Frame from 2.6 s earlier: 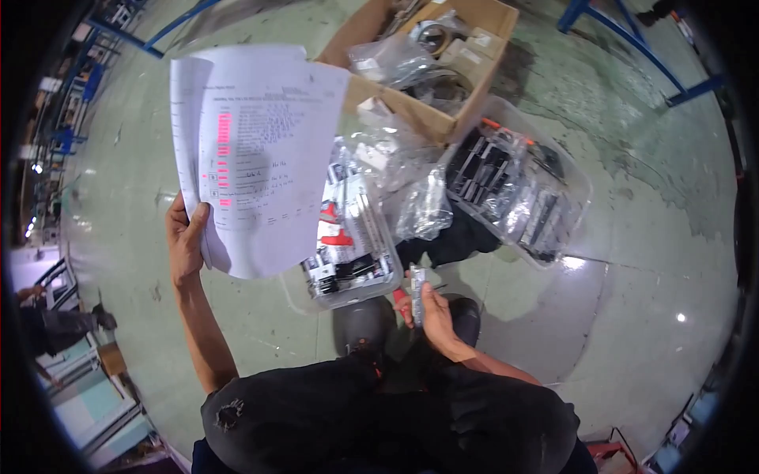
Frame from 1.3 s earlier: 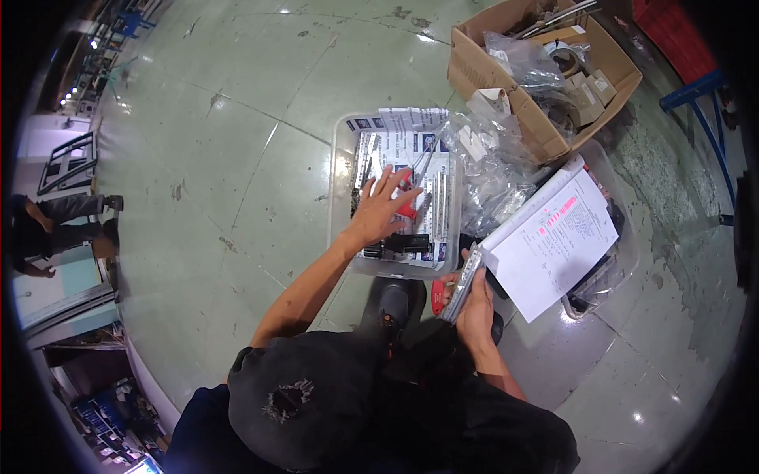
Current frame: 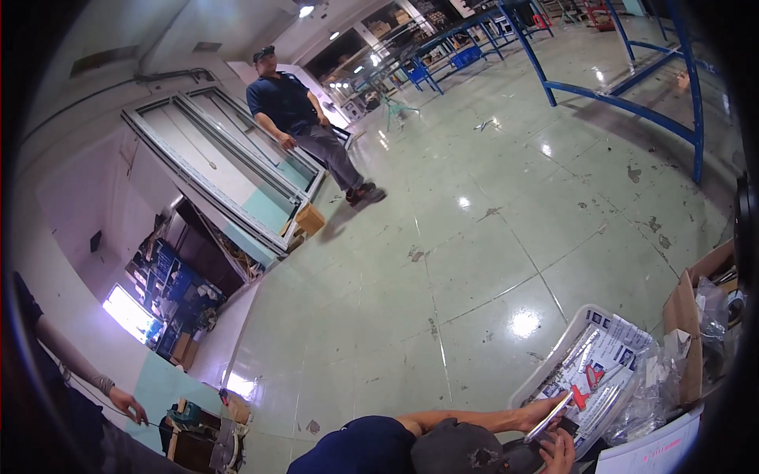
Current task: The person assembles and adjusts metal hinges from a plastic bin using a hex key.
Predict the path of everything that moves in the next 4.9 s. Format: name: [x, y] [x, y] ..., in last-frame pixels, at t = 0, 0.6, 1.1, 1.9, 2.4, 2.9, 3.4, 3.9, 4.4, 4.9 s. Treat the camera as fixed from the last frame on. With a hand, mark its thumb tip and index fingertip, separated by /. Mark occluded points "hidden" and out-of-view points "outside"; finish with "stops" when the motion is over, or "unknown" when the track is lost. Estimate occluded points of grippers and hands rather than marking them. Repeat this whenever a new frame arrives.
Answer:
small clear plastic parts bag: [548, 418] [540, 460] [547, 448] [547, 450] [531, 376] [537, 374] [536, 375] [530, 382] [518, 397] [509, 397]
left hand: [566, 391]/[572, 404] [569, 442]/[563, 460] [564, 429]/[566, 441] [561, 440]/[566, 445] [544, 370]/[549, 366] [537, 378]/[543, 363] [539, 380]/[543, 366] [535, 372]/[538, 369] [513, 392]/[516, 390] [502, 389]/[502, 386]
right hand: [561, 434]/[555, 427] [565, 473]/[553, 468] [577, 444]/[583, 430] [582, 446]/[576, 436] [569, 431]/[563, 423] [567, 431]/[565, 425] [541, 421]/[551, 416] stops

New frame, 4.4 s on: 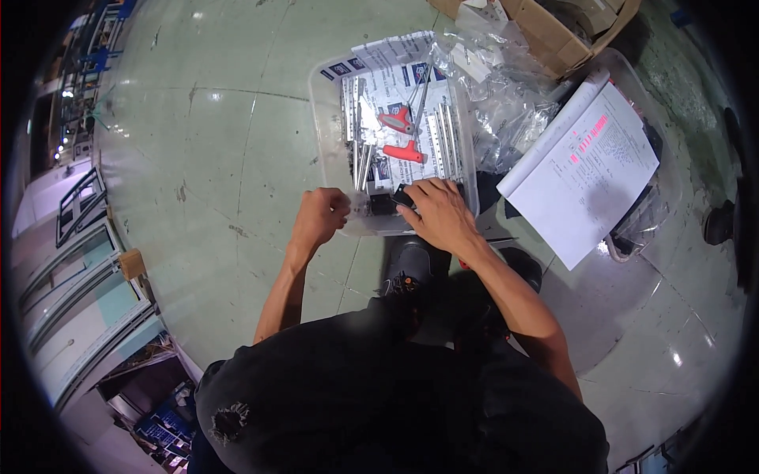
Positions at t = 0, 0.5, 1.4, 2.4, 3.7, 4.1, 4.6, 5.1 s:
small clear plastic parts bag: [353, 206] [343, 216] [325, 204] [327, 206] [461, 202] [522, 58] hidden hidden
left hand: [343, 207]/[344, 201] [326, 218]/[325, 214] [318, 203]/[317, 200] [318, 196]/[319, 180] [453, 207]/[453, 183] [365, 189]/[351, 175] [331, 154]/[318, 143] [322, 177]/[310, 169]
right hand: [405, 209]/[412, 191] [404, 205]/[411, 193] [341, 213]/[344, 201] [343, 229]/[349, 228] [463, 192]/[459, 199] [527, 79]/[555, 83] [429, 171]/[426, 160] [388, 180]/[387, 175]

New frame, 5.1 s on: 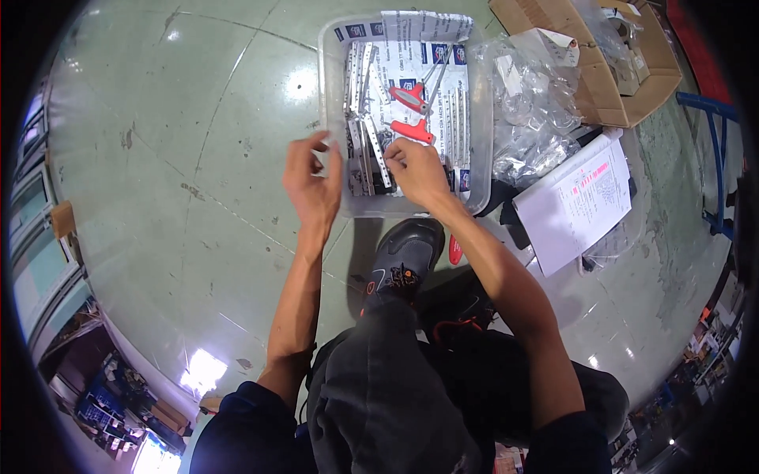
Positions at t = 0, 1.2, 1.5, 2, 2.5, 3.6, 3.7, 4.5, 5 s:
steel hinge pin: [365, 160] [354, 152] [351, 166] [345, 239] [387, 271] [380, 118] [374, 125] [385, 143] [386, 145]
perforated metal strip: hidden hidden hidden hidden hidden [404, 141] [405, 142] [417, 159] [417, 161]
perforated metal strip: [377, 152] [369, 150] [369, 146] [370, 149] [377, 136] [457, 120] stops
left hand: [328, 147]/[316, 134] [373, 181]/[363, 187] [339, 200]/[330, 203] [378, 269]/[378, 259] [419, 287]/[439, 287] [414, 125]/[409, 130] [406, 132]/[398, 136] [418, 157]/[412, 154] [417, 161]/[411, 155]
right hand: [390, 163]/[389, 157] [389, 173]/[378, 170] [374, 178]/[364, 172] [365, 157]/[373, 160] [372, 157]/[382, 157] [441, 155]/[447, 144] [447, 158]/[456, 145] [437, 163]/[453, 140] [438, 163]/[460, 139]

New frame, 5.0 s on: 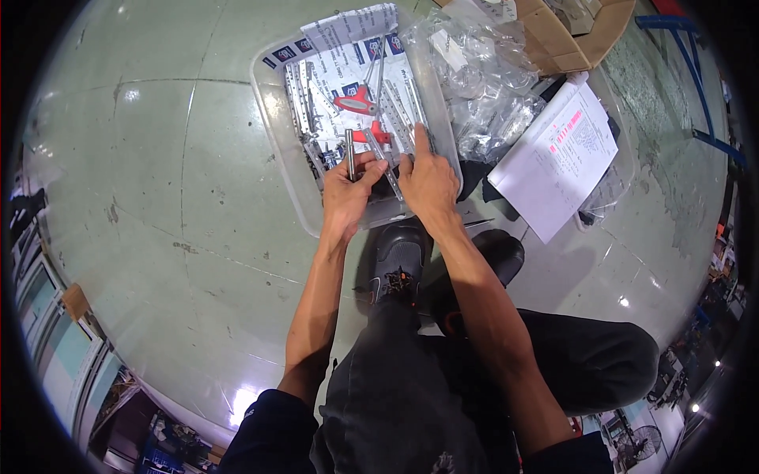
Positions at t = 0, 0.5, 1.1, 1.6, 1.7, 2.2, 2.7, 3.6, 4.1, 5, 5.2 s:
steel hinge pin: [350, 155] [355, 153] [341, 131] [313, 174] [261, 189] [286, 239] [297, 238] [481, 161] [483, 182] [457, 237] [441, 255]
black middle hinge leaf: hidden hidden hidden [390, 184] [390, 184] [390, 184] [390, 184] [390, 184] [398, 205] [412, 244] [407, 260]
perforated metal strip: [383, 164] [384, 152] [389, 137] [418, 135] [404, 138] [401, 132] stops
left hand: [384, 163]/[377, 157] [386, 162]/[381, 155] [381, 133]/[373, 130] [296, 147]/[312, 140] [245, 170]/[264, 156] [276, 228]/[289, 214] [289, 232]/[292, 216] [405, 188]/[397, 156] [408, 179]/[400, 159] [428, 250]/[426, 223] [431, 270]/[422, 249]
right hand: [406, 159]/[423, 127] [406, 157]/[421, 134] [401, 165]/[399, 168] [430, 159]/[428, 154] [425, 159]/[426, 154] [326, 178]/[338, 175] [289, 104]/[293, 100] [514, 176]/[500, 166] [516, 200]/[503, 182] [480, 230]/[481, 235] [445, 233]/[450, 245]

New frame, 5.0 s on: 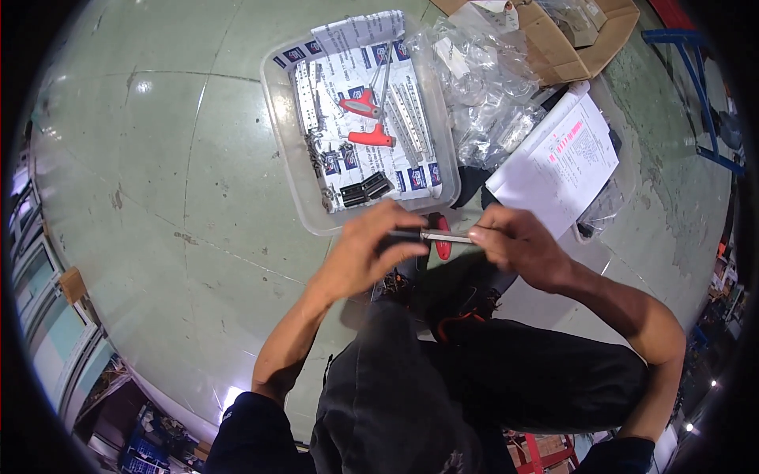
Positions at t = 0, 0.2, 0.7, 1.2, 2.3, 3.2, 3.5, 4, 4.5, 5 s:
steel hinge pin: [451, 238] [434, 256] [355, 246] [357, 236] [378, 231] [379, 240] [382, 243] [386, 248] [391, 253] [464, 269]
black middle hinge leaf: [403, 239] [398, 257] [338, 257] [330, 252] [353, 251] [366, 257] [367, 264] [369, 275] [427, 248] [507, 271]
black end hinge leaf: [376, 186] [376, 186] [376, 186] [380, 205] [417, 189] [392, 220] [398, 239] [400, 247] [458, 216] [544, 245]
left hand: [421, 251]/[421, 223] [424, 271]/[416, 250] [363, 255]/[363, 241] [354, 243]/[354, 240] [373, 251]/[374, 239] [369, 247]/[370, 235] [374, 247]/[377, 233] [333, 244]/[321, 201] [368, 199]/[365, 181] [355, 220]/[350, 189]
right hand: [474, 232]/[475, 238] [439, 234]/[444, 247] [390, 177]/[395, 165] [398, 212]/[394, 199] [415, 181]/[423, 182] [389, 226]/[403, 237] [390, 257]/[396, 264] [387, 264]/[373, 255] [442, 234]/[433, 225] [521, 263]/[517, 246]

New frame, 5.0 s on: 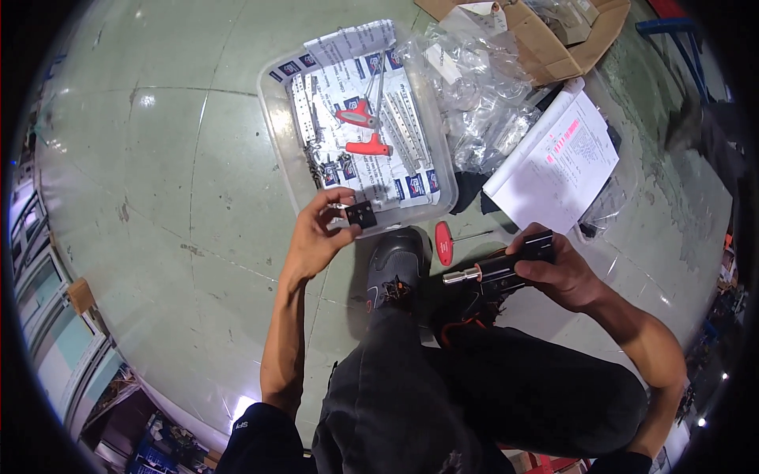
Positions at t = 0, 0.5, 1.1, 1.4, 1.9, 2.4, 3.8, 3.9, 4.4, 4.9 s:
steel hinge pin: [461, 275] [446, 254] hidden hidden hidden hidden hidden hidden hidden hidden
black middle hinge leaf: [499, 275] [485, 259] [445, 231] [423, 219] [413, 220] [350, 252] [454, 206] [430, 203] [401, 186] [375, 205]
black end hinge leaf: [536, 248] [527, 238] [491, 230] [460, 244] [453, 246] [353, 289] hidden hidden hidden [338, 257]
black end hinge leaf: [361, 216] [408, 243] [414, 198] [412, 183] [401, 176] [355, 213] hidden hidden hidden [430, 181]
red T-handle hex key: [444, 243] [444, 243] [444, 243] [444, 243] [444, 243] [444, 243] hidden hidden hidden [533, 254]
left hand: [354, 229]/[349, 199] [401, 265]/[409, 220] [395, 207]/[391, 188] [434, 229]/[399, 176] [457, 273]/[385, 164] [355, 315]/[353, 198] [459, 252]/[404, 134] [449, 250]/[390, 142] [487, 190]/[467, 100] [410, 183]/[395, 120]
right hand: [518, 266]/[514, 249] [506, 254]/[503, 242] [499, 231]/[470, 222] [468, 249]/[438, 222] [461, 256]/[438, 226] [466, 270]/[468, 261] [464, 185]/[447, 214] [462, 190]/[444, 219] [417, 228]/[442, 195] [526, 263]/[520, 235]

